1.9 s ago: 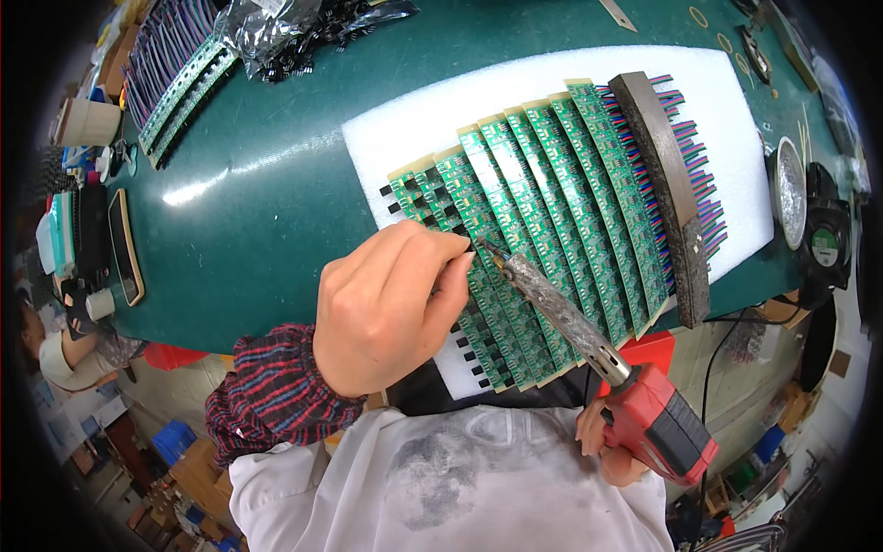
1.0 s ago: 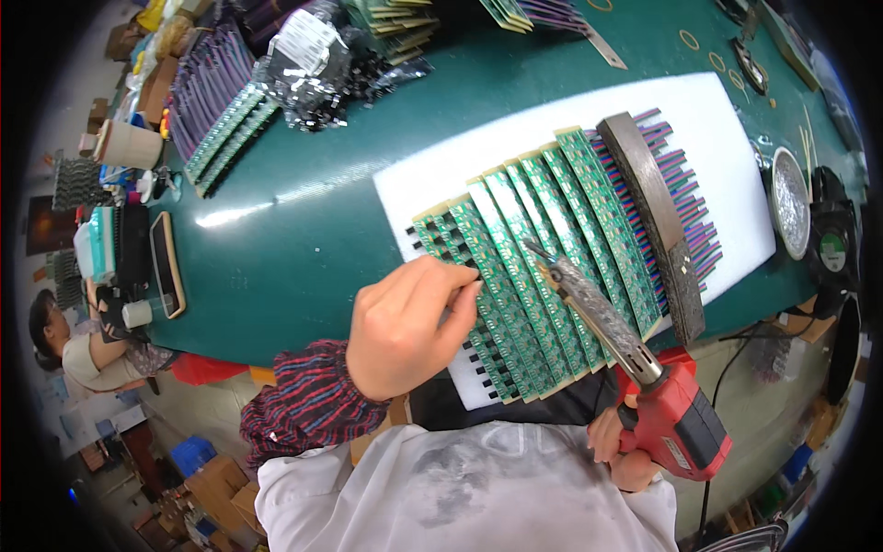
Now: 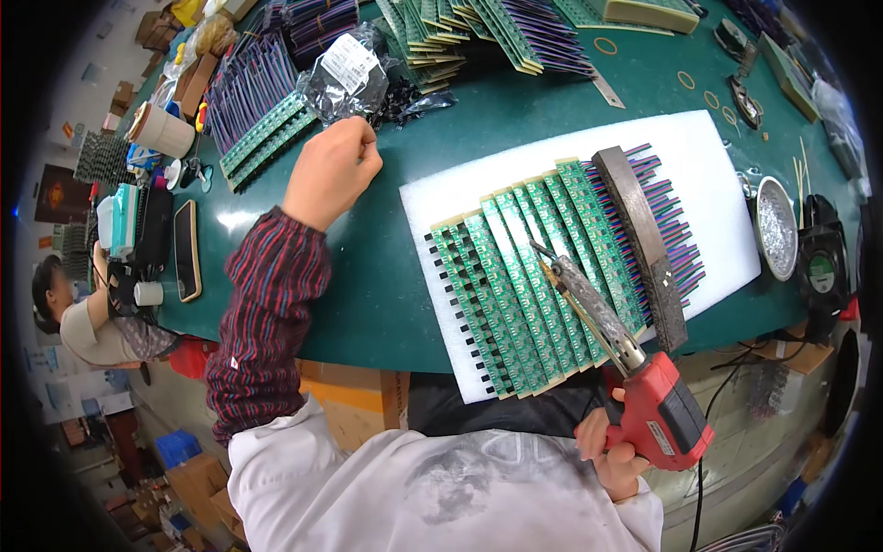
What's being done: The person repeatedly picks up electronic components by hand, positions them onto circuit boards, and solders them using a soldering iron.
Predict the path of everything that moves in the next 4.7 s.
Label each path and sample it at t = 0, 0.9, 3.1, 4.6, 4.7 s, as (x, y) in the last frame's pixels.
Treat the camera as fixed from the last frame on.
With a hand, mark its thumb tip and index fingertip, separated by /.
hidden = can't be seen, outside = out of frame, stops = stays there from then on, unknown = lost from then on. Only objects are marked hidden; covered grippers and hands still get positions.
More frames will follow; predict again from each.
red soldering gun: (637, 370) (645, 313) (627, 433) (638, 383) (639, 381)
left hand: (371, 148)/(367, 142) (551, 411)/(554, 395) unknown
right hand: (625, 460)/(615, 380) (557, 409)/(588, 356) (613, 488)/(600, 490) (630, 468)/(619, 398) (630, 467)/(620, 396)

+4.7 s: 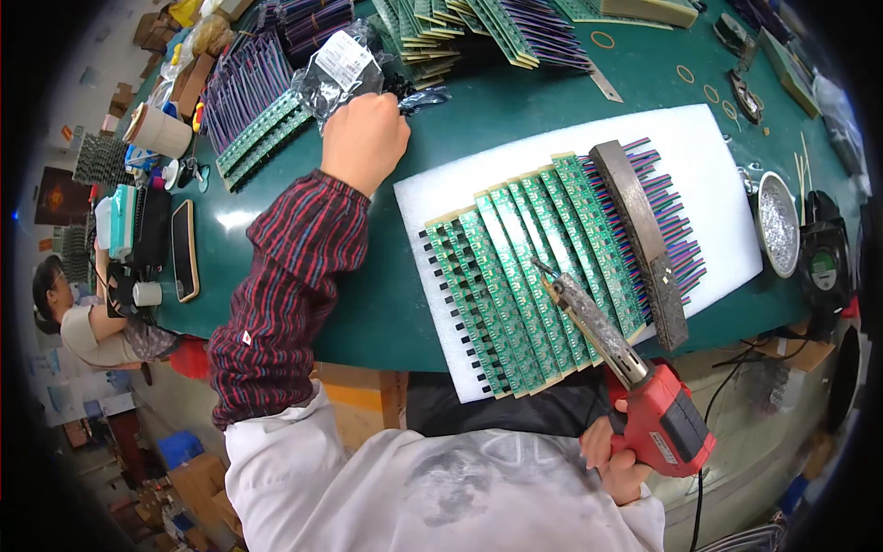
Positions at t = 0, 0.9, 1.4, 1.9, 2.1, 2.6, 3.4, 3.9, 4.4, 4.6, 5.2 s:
red soldering gun: (639, 379) (620, 322) (637, 341) (664, 436) (635, 430) (625, 433) (650, 403) (654, 386) (648, 372) (646, 359) (615, 336)
small black electronic component: hidden hidden hidden hidden hidden hidden hidden hidden (360, 146) (393, 198) (546, 437)
left hand: (395, 119)/(386, 118) (513, 450)/(549, 430) (494, 425)/(516, 410) (474, 310)/(480, 300) (474, 312)/(480, 302) (475, 310)/(479, 302) (475, 314)/(471, 308) (361, 136)/(358, 131) (349, 159)/(353, 147) (407, 259)/(414, 249) (502, 441)/(526, 421)
right hand: (630, 468)/(620, 395) (554, 448)/(581, 371) (572, 441)/(581, 403) (619, 524)/(621, 438) (591, 496)/(597, 488) (579, 481)/(593, 487) (621, 514)/(611, 435) (638, 471)/(629, 396) (628, 460)/(623, 403) (589, 440)/(607, 383) (551, 426)/(577, 370)

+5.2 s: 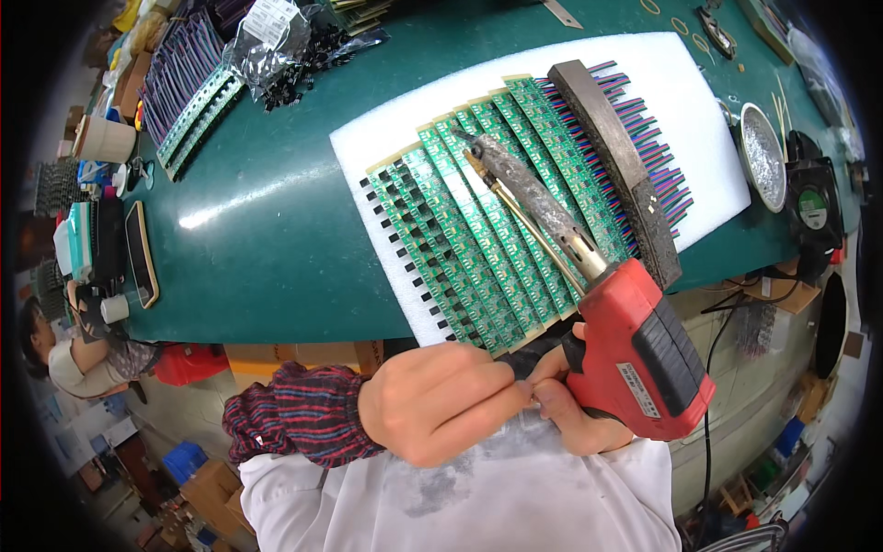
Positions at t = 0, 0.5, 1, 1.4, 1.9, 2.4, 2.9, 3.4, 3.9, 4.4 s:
red soldering gun: (600, 277) (643, 344) (624, 394) (617, 401) (634, 394) (646, 344) (644, 340) (627, 291) (620, 305) (639, 406)
small black electronic component: (534, 402) (460, 278) (461, 271) (461, 270) (461, 270) hidden hidden hidden hidden hidden
left hand: (485, 410)/(508, 385) (446, 296)/(449, 285) (443, 280)/(447, 269) (441, 279)/(446, 268) (442, 280)/(446, 270) (296, 110)/(295, 97) (289, 103)/(289, 103) (540, 422)/(557, 407) (484, 407)/(511, 384) (449, 293)/(452, 285)
right hand: (539, 387)/(560, 321) (597, 408)/(610, 349) (589, 452)/(600, 433) (573, 471)/(592, 448) (594, 481)/(605, 464) (643, 439)/(627, 360) (642, 434)/(621, 354) (562, 402)/(594, 327) (564, 404)/(613, 341) (613, 475)/(619, 405)

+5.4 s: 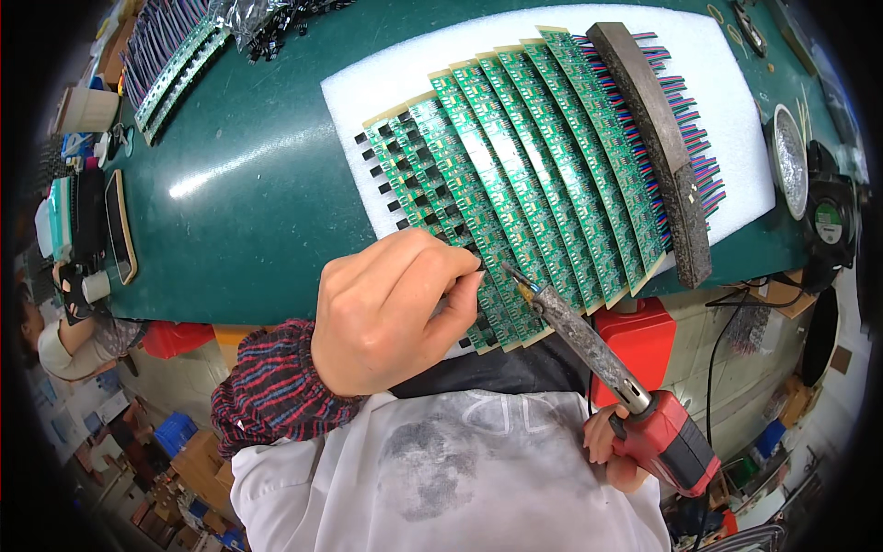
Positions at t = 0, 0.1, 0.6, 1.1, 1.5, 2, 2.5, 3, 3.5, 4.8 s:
red soldering gun: (640, 406) (644, 403) (663, 348) (651, 339) (668, 283) (669, 369) (633, 404) (626, 409) (661, 384) (653, 318)
small black electronic component: hidden hidden hidden hidden hidden (491, 301) (489, 281) (488, 280) hidden hidden
left hand: (454, 274)/(463, 265) (454, 273)/(463, 264) (295, 66)/(292, 45) (319, 58)/(322, 48) (529, 405)/(570, 387) (469, 316)/(476, 308) (463, 293)/(468, 283) (460, 287)/(472, 276) (470, 293)/(473, 285) (459, 344)/(463, 336)
right hand: (620, 456)/(617, 402) (613, 460)/(613, 399) (648, 443)/(639, 360) (620, 431)/(630, 345) (566, 391)/(619, 329) (604, 429)/(639, 364) (597, 466)/(599, 442) (580, 458)/(604, 456) (638, 468)/(634, 391) (584, 415)/(610, 344)

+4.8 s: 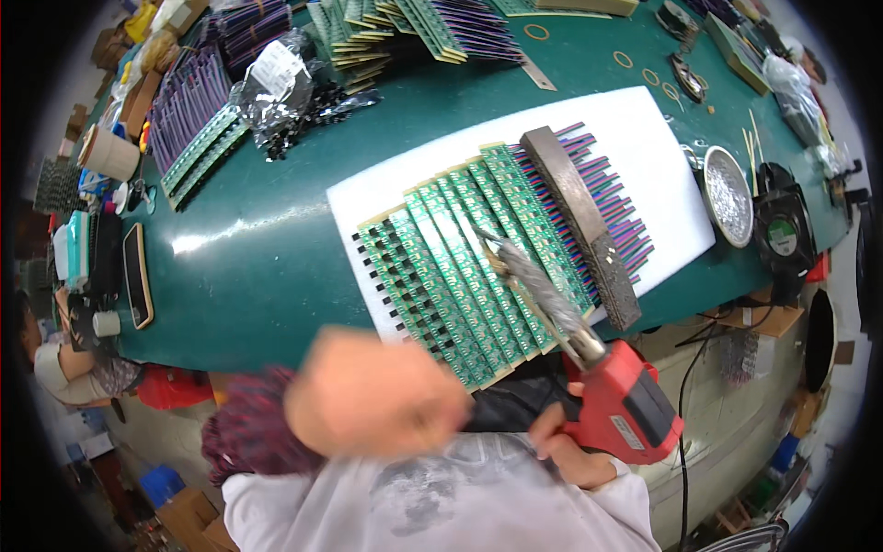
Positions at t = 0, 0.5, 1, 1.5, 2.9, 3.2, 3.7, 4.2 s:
red soldering gun: (595, 359) (599, 341) (631, 438) (600, 442) (608, 448) (613, 448) (607, 379) (562, 364)
left hand: (429, 383)/(430, 375) (479, 463)/(502, 442) (439, 359)/(444, 350) (441, 358)/(443, 353) (438, 359)/(443, 351) (441, 359)/(445, 353) (289, 164)/(285, 157) (294, 161)/(291, 157)
right hand: (544, 445)/(558, 383) (520, 449)/(554, 384) (594, 521)/(592, 445) (576, 490)/(584, 490) (570, 502)/(590, 507) (576, 490)/(592, 487) (592, 449)/(589, 426) (572, 446)/(556, 431)

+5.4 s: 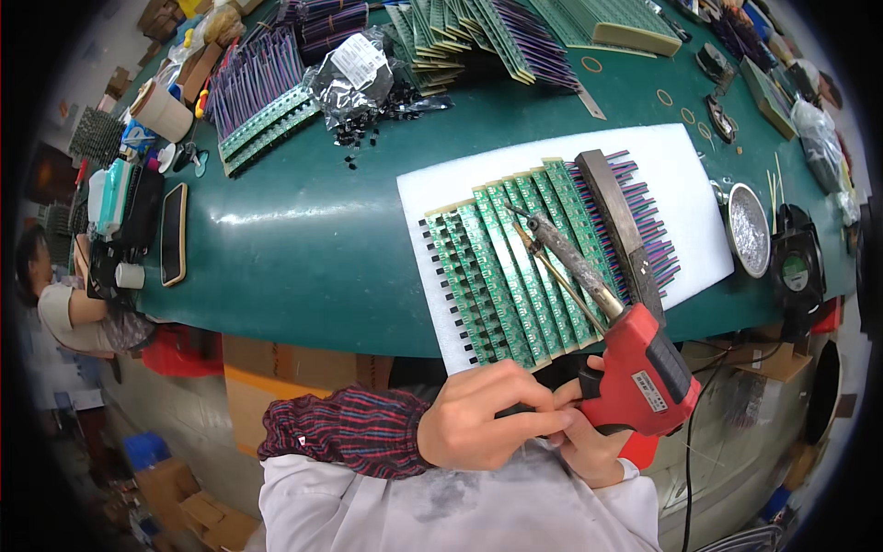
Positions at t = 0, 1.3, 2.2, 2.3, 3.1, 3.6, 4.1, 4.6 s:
red soldering gun: (618, 316) (616, 470) (621, 474) (618, 473) (636, 396) (635, 369) (629, 365) (652, 442)
left hand: (527, 422)/(557, 410) (485, 358)/(494, 353) (485, 357)/(492, 353) (485, 357)/(491, 353) (342, 172)/(343, 161) (419, 307)/(433, 300) (514, 456)/(547, 430) (491, 375)/(497, 363)
right hand: (553, 412)/(587, 350) (570, 527)/(585, 502) (580, 545)/(590, 523) (571, 529)/(585, 509) (624, 467)/(613, 410) (582, 445)/(600, 385) (551, 443)/(578, 395) (585, 501)/(601, 474)

